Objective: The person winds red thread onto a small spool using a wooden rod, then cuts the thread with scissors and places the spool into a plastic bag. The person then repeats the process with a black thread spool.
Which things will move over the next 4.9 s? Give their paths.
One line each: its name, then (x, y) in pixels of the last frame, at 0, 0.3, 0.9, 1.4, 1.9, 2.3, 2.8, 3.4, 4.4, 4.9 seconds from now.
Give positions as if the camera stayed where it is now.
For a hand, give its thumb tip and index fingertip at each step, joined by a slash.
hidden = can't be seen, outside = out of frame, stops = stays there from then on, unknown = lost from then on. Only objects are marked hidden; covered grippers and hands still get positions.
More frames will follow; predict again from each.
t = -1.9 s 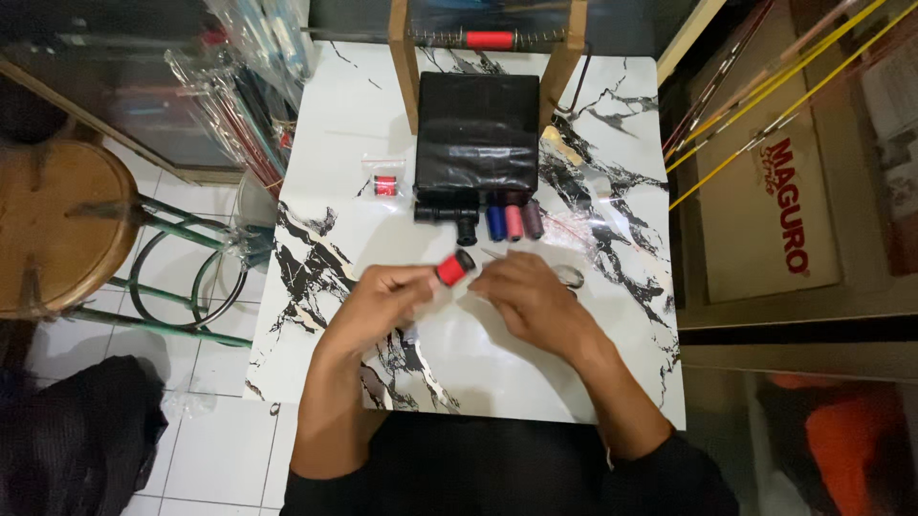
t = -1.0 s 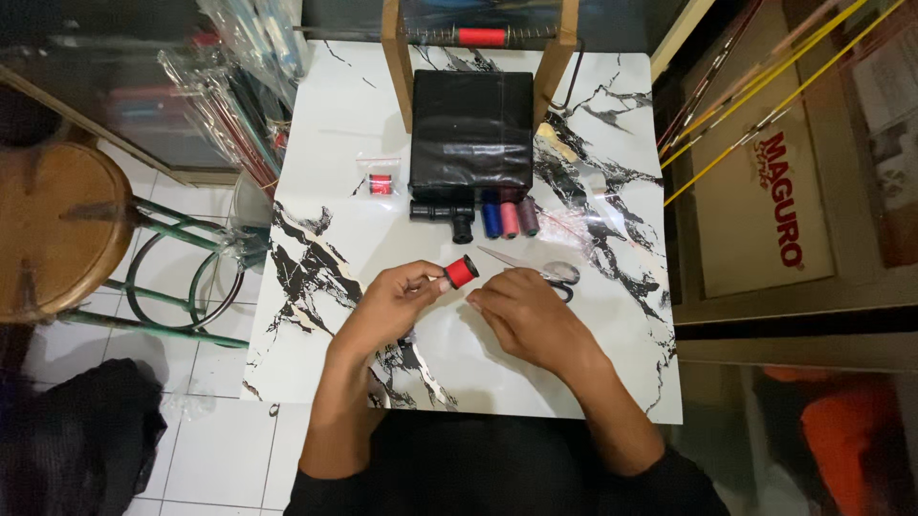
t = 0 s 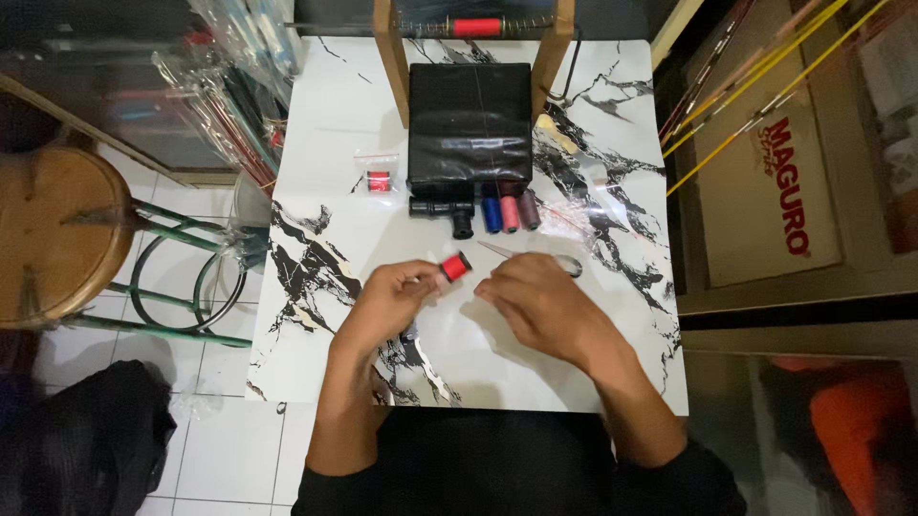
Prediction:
small red thread spool on a wooden rod: (455, 267) (475, 299) (471, 299) (480, 318) (471, 301) (447, 249) (460, 271) (466, 271) (474, 299) (457, 278)
left hand: (436, 283)/(448, 276) (454, 305)/(471, 299) (451, 308)/(466, 302) (459, 325)/(472, 323) (447, 308)/(460, 304) (432, 264)/(443, 258) (439, 290)/(451, 278) (439, 286)/(460, 273) (449, 304)/(462, 300) (434, 288)/(448, 282)
right hand: (491, 299)/(482, 293) (494, 278)/(474, 274) (488, 284)/(472, 278) (497, 267)/(487, 267) (498, 294)/(491, 292) (484, 302)/(476, 298) (495, 305)/(480, 295) (492, 301)/(481, 296) (500, 276)/(481, 269) (482, 302)/(475, 299)

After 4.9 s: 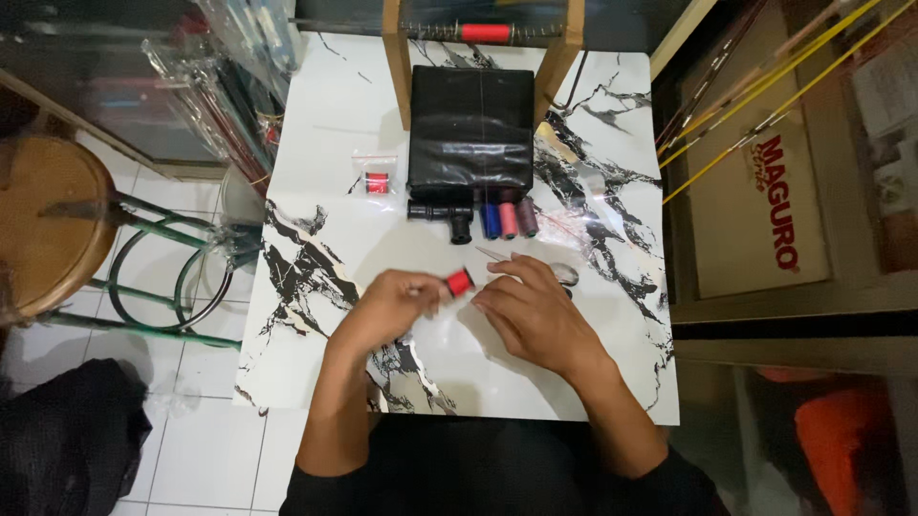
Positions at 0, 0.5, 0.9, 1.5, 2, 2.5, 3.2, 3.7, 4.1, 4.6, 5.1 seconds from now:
small red thread spool on a wooden rod: (458, 282) (454, 271) (474, 331) (476, 328) (453, 278) (459, 269) (465, 269) (509, 344) (483, 251) (512, 290) (509, 332)
left hand: (434, 292)/(448, 286) (431, 284)/(446, 277) (449, 328)/(467, 327) (453, 326)/(467, 325) (430, 289)/(443, 284) (438, 284)/(450, 276) (441, 288)/(454, 275) (489, 341)/(502, 340) (473, 259)/(479, 267) (487, 294)/(502, 292) (488, 332)/(500, 334)
right hand: (484, 308)/(478, 304) (481, 314)/(467, 310) (494, 270)/(480, 269) (503, 292)/(477, 284) (482, 323)/(471, 315) (494, 300)/(476, 285) (503, 300)/(482, 284) (527, 277)/(508, 275) (503, 312)/(490, 300) (523, 269)/(506, 261) (525, 279)/(508, 274)

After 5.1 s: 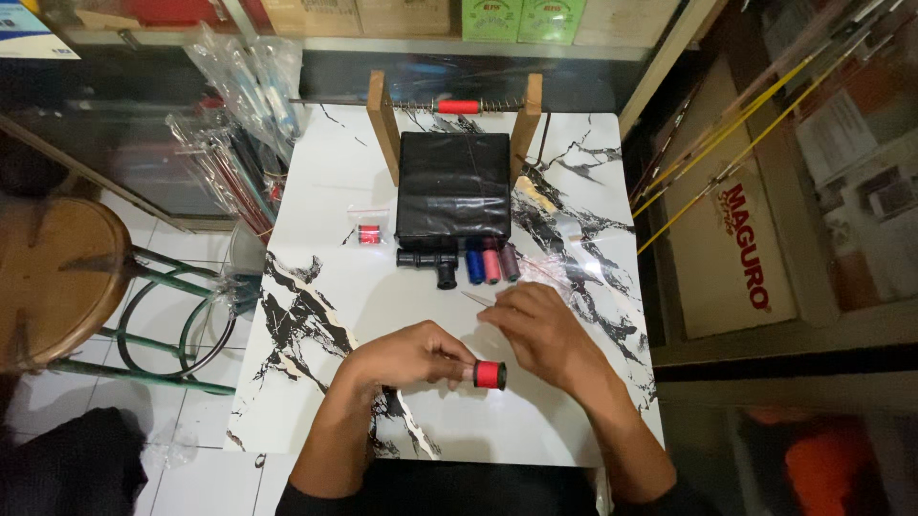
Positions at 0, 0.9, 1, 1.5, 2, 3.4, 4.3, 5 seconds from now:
small red thread spool on a wooden rod: (488, 374) (465, 325) (449, 304) (458, 318) (469, 370) (471, 343) (452, 314) (441, 308)
left hand: (467, 374)/(480, 376) (439, 333)/(456, 327) (429, 317)/(441, 311) (431, 329)/(447, 321) (450, 368)/(463, 367) (450, 344)/(465, 346) (426, 320)/(445, 312) (419, 316)/(435, 305)
right hand: (502, 322)/(485, 318) (486, 328)/(476, 330) (479, 343)/(466, 340) (482, 324)/(469, 313) (485, 320)/(469, 318) (484, 280)/(480, 280) (471, 316)/(469, 321) (461, 334)/(444, 329)

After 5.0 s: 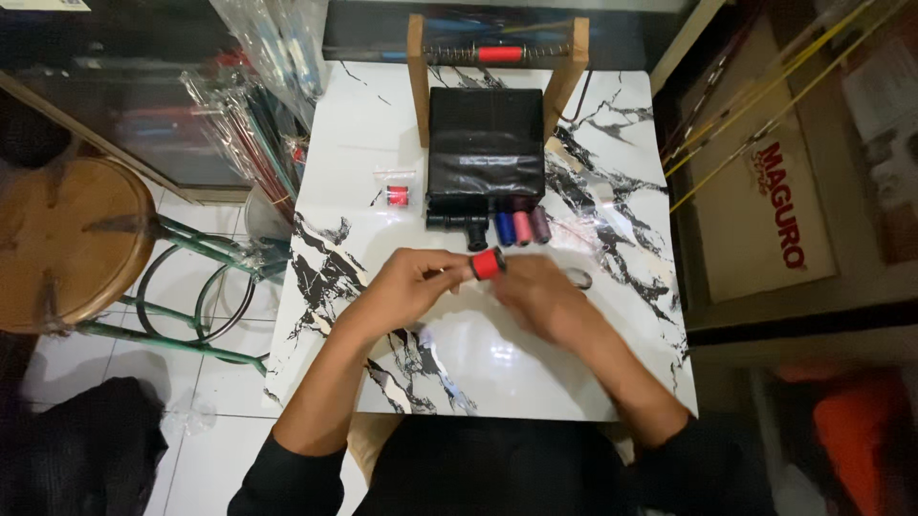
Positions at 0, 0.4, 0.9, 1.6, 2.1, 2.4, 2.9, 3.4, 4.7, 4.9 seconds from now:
small red thread spool on a wooden rod: (486, 264) (505, 286) (505, 248) (515, 273) (494, 245) (508, 289) (498, 288) (478, 252) (484, 274) (496, 299)
left hand: (465, 271)/(480, 261) (479, 288)/(494, 284) (484, 253)/(497, 253) (494, 270)/(508, 271) (476, 253)/(490, 251) (485, 286)/(500, 285) (474, 289)/(487, 286) (457, 258)/(471, 253) (461, 283)/(475, 279) (471, 303)/(485, 302)
right hand: (502, 292)/(485, 287) (523, 252)/(503, 254) (526, 264)/(512, 261) (534, 247)/(515, 241) (508, 278)/(492, 274) (533, 227)/(516, 222) (522, 240)/(497, 237) (504, 257)/(496, 262) (514, 298)/(511, 295) (519, 280)/(512, 279)

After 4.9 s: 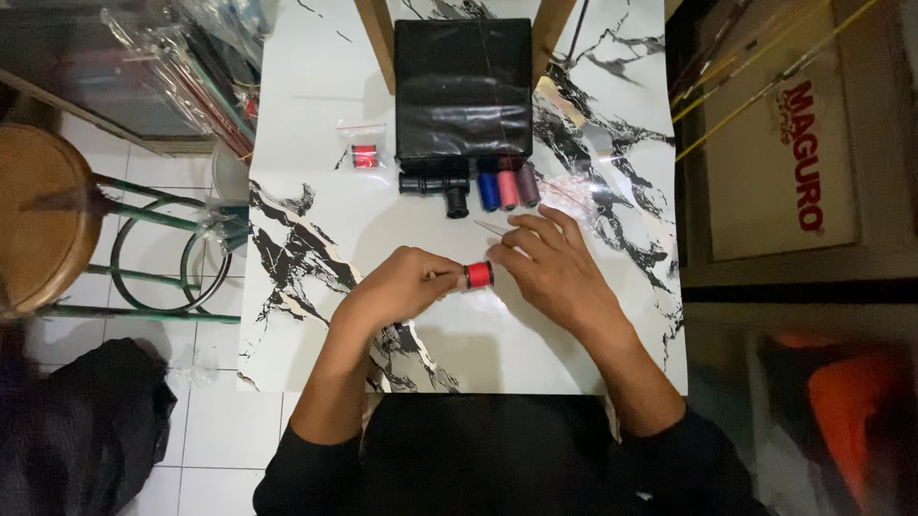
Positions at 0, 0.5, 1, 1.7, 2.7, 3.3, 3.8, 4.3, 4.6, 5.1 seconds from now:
small red thread spool on a wooden rod: (478, 274) (500, 266) stops
black-handled scissors: (534, 242) (534, 242) (534, 242) (534, 242) (551, 243) (558, 262) (542, 259) (543, 246) (546, 246) (552, 258)
left hand: (451, 280)/(466, 277) (482, 275)/(490, 268) (489, 275)/(487, 266) stops
right hand: (502, 256)/(494, 255) (527, 258)/(521, 245) (514, 271)/(514, 266) (515, 278)/(517, 269) (564, 272)/(571, 236) (579, 286)/(581, 269) (553, 275)/(561, 268) (569, 250)/(577, 234) (561, 264)/(566, 256) (567, 285)/(570, 268)

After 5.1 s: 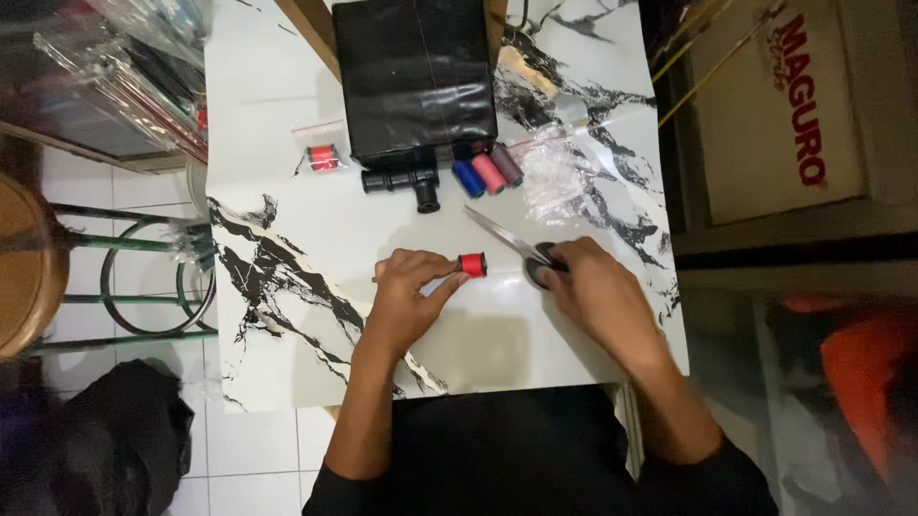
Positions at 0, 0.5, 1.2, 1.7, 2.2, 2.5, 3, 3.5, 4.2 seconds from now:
small red thread spool on a wooden rod: (472, 264) (450, 264) stops
black-handled scissors: (525, 248) (552, 260) (483, 255) (482, 258) (474, 257) (472, 253) (507, 238) (520, 256) (506, 240)
left hand: (465, 277)/(459, 271) (444, 277)/(440, 271) (439, 277)/(435, 273) (439, 276)/(435, 273) (440, 277)/(436, 275) (440, 276)/(436, 274) (443, 277)/(437, 265) (444, 283)/(437, 258) (444, 286)/(441, 260)
right hand: (547, 273)/(550, 254) (572, 287)/(578, 269) (504, 278)/(510, 265) (507, 277)/(512, 268) (492, 279)/(507, 268) (493, 266)/(505, 261) (528, 259)/(543, 249) (541, 282)/(543, 275) (455, 264)/(456, 256)

